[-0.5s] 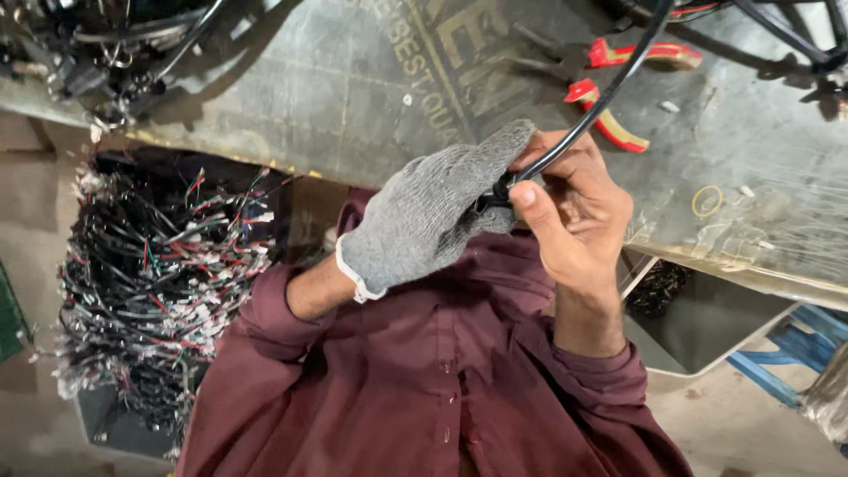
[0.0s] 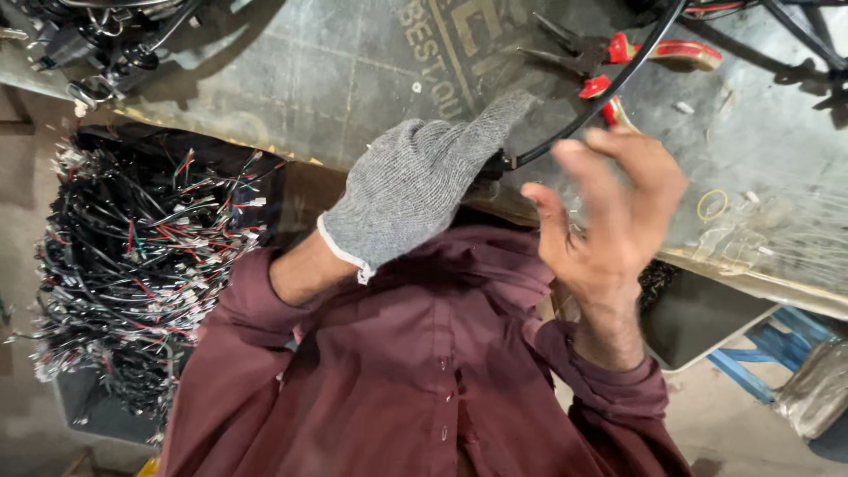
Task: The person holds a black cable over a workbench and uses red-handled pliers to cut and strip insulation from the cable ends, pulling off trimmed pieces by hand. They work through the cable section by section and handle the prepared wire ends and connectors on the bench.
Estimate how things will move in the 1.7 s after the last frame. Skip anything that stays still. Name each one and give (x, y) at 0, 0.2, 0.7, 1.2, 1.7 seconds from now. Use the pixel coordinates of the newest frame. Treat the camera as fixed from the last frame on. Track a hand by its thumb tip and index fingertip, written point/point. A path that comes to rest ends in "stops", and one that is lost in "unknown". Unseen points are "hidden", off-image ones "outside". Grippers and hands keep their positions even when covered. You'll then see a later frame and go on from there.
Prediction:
black cable with connector: (610, 91) (636, 95) (669, 75) (710, 116) (673, 111)
left hand: (466, 185)/(505, 114) (455, 183)/(501, 125) (489, 193)/(508, 134) (491, 197)/(501, 135) (488, 201)/(496, 134)
right hand: (531, 183)/(552, 160) (517, 172)/(525, 159) (529, 163)/(547, 147) (542, 173)/(546, 167) (517, 170)/(525, 158)

